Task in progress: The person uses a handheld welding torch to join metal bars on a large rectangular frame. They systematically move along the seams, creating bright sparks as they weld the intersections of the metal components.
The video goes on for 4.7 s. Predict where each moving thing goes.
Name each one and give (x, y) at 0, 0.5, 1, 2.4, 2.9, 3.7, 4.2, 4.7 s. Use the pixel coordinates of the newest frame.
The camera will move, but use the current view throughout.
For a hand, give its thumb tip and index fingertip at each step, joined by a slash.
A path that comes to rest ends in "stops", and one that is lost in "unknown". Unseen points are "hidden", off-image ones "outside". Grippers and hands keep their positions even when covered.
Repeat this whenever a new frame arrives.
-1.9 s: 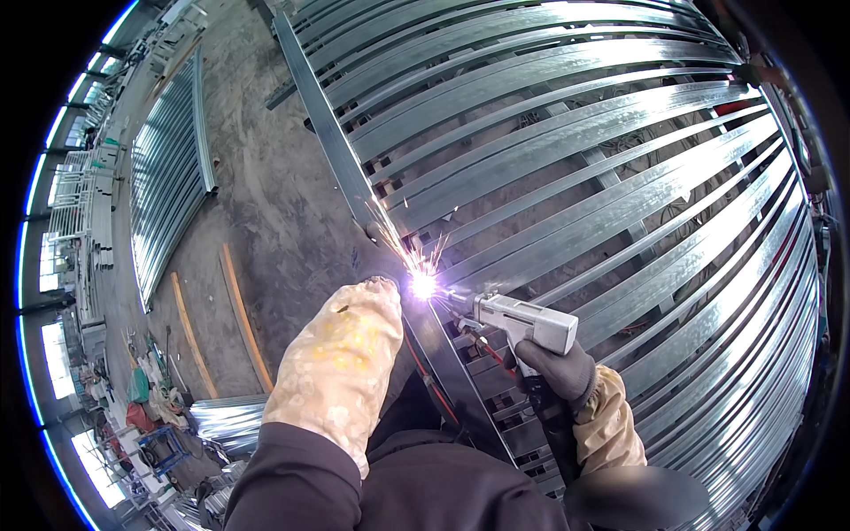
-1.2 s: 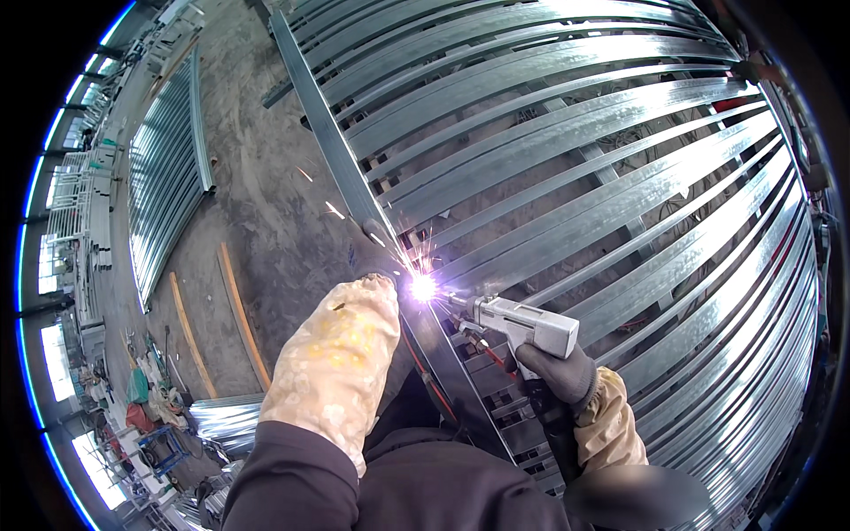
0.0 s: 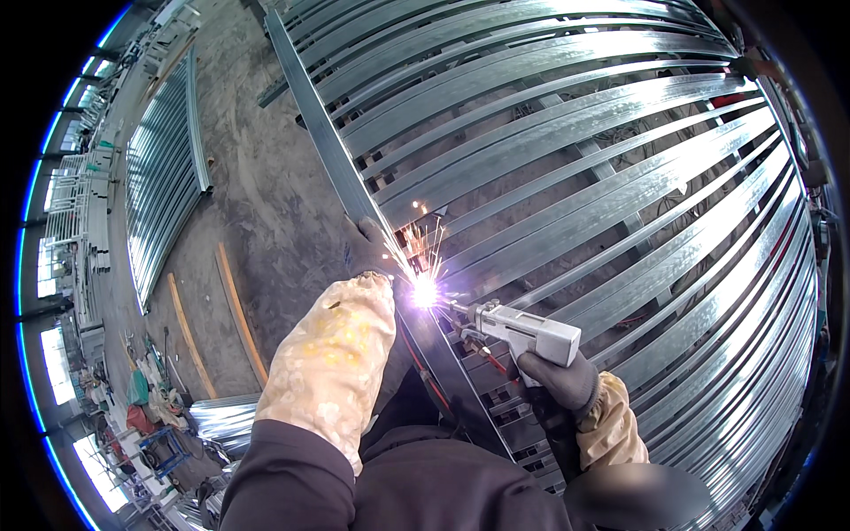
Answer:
silver handheld welding torch: (523, 333) (530, 338) (531, 343) (537, 357) (549, 337) (520, 312) stops
right hand: (522, 360)/(513, 359) (526, 363)/(517, 357) (528, 369)/(517, 357) (533, 383)/(524, 359) (544, 366)/(531, 349) (515, 337)/(508, 345) (515, 342)/(509, 349) (514, 341)/(506, 335)

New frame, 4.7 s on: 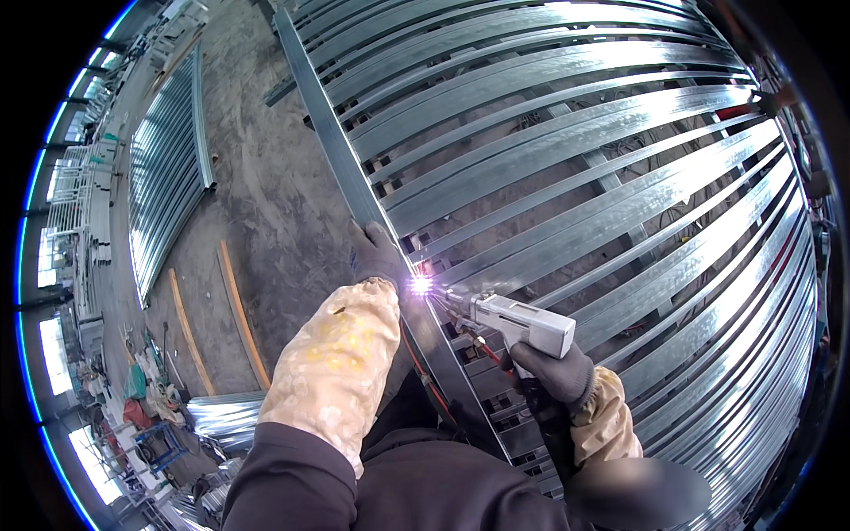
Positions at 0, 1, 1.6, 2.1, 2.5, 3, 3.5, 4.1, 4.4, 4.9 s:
silver handheld welding torch: (518, 324) (676, 381) (734, 461) (756, 506) (577, 398) (547, 374) (547, 373) (545, 376) (550, 378) (551, 385)
left hand: (370, 222)/(349, 217) (372, 221)/(360, 215) (401, 214)/(380, 207) (426, 306)/(419, 301) (421, 320)/(408, 312) (419, 325)/(406, 321) (423, 326)/(408, 322) stops
right hand: (513, 351)/(505, 344) (673, 418)/(658, 394) unknown

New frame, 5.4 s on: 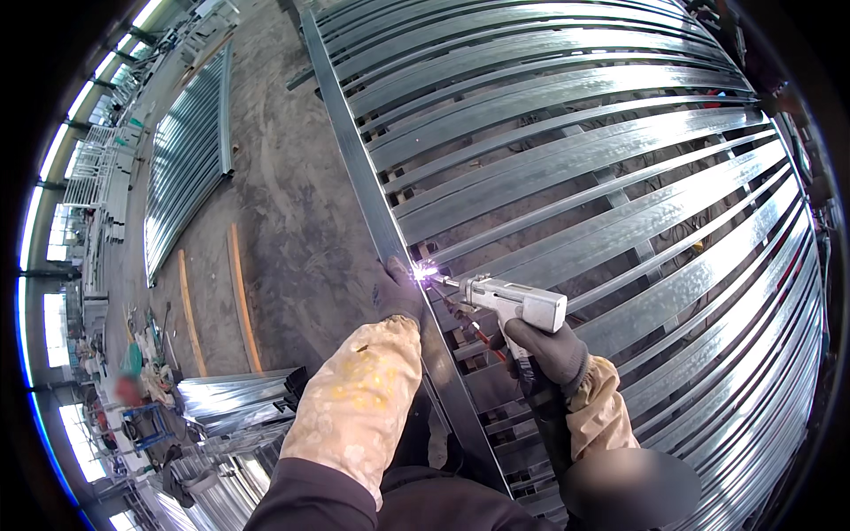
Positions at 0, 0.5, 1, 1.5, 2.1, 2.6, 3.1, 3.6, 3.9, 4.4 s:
silver handheld welding torch: (511, 304) (552, 334) (528, 327) (521, 327) (520, 329) (523, 333) (526, 336) (525, 341) (525, 343) (528, 349)
right hand: (509, 326)/(495, 316) (550, 359)/(536, 341) (527, 349)/(517, 333) (519, 346)/(508, 343) (516, 355)/(504, 335) (517, 355)/(507, 353) (518, 360)/(507, 343) (521, 366)/(514, 376) (520, 369)/(510, 352) (521, 375)/(516, 377)

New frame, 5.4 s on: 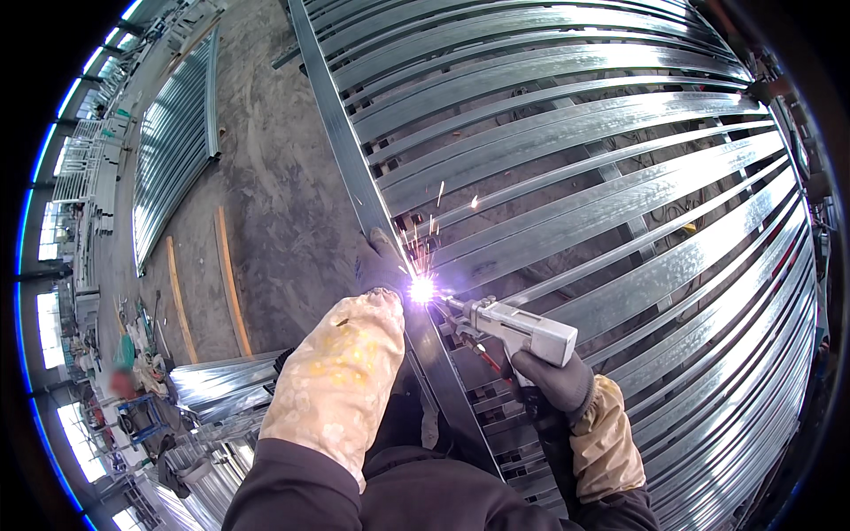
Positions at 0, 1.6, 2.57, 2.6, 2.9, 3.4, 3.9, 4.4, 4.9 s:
silver handheld welding torch: (521, 333) (525, 348) (551, 376) (553, 378) (572, 382) (566, 375) (547, 371) (535, 366) (534, 368)
right hand: (514, 358)/(508, 365) (519, 376)/(512, 375) (548, 407)/(538, 383) (550, 407)/(540, 383) (565, 409)/(557, 388) (559, 400)/(551, 382) (544, 398)/(533, 377) (531, 394)/(520, 373) (529, 397)/(517, 375)

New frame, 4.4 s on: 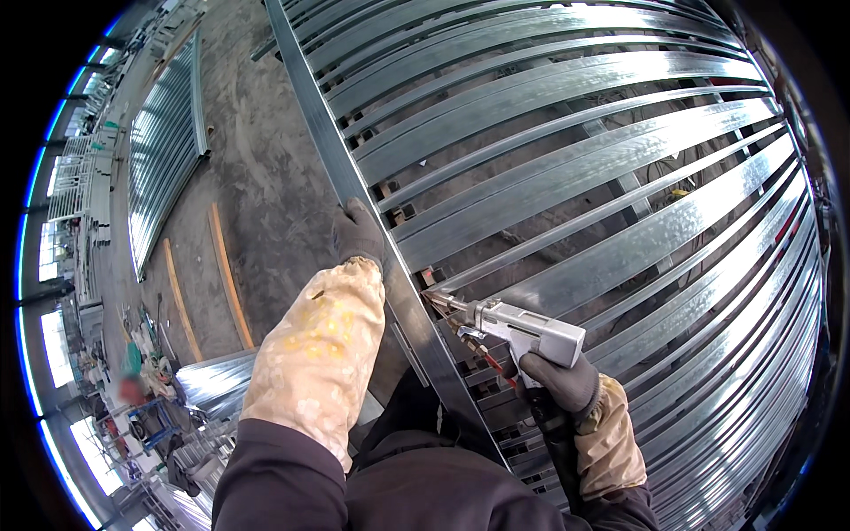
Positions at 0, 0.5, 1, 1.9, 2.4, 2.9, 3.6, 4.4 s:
silver handheld welding torch: (526, 332) (526, 334) (524, 336) (525, 341) (527, 345) (528, 349) (523, 342) (518, 344)
right hand: (523, 361)/(511, 340) (521, 366)/(508, 342) (520, 369)/(508, 347) (521, 371)/(510, 338) (522, 375)/(510, 350) (522, 378)/(513, 352) (521, 377)/(507, 345) (513, 374)/(501, 342)

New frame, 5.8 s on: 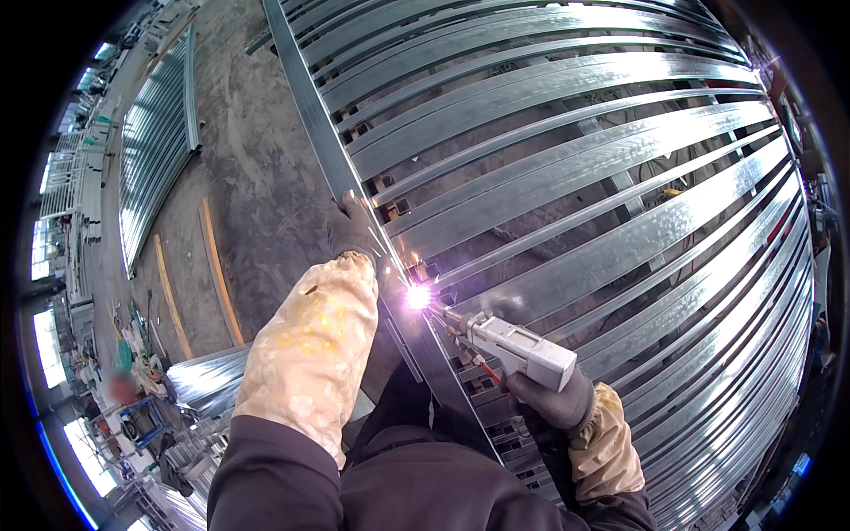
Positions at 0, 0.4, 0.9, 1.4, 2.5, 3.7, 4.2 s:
silver handheld welding torch: (518, 350) (523, 357) (518, 343) (508, 349) (510, 352) (519, 357) (531, 334)
right hand: (511, 380)/(501, 342) (519, 389)/(509, 351) (513, 376)/(502, 342) (496, 385)/(489, 349) (499, 388)/(491, 357) (514, 388)/(502, 349) (523, 364)/(513, 350)

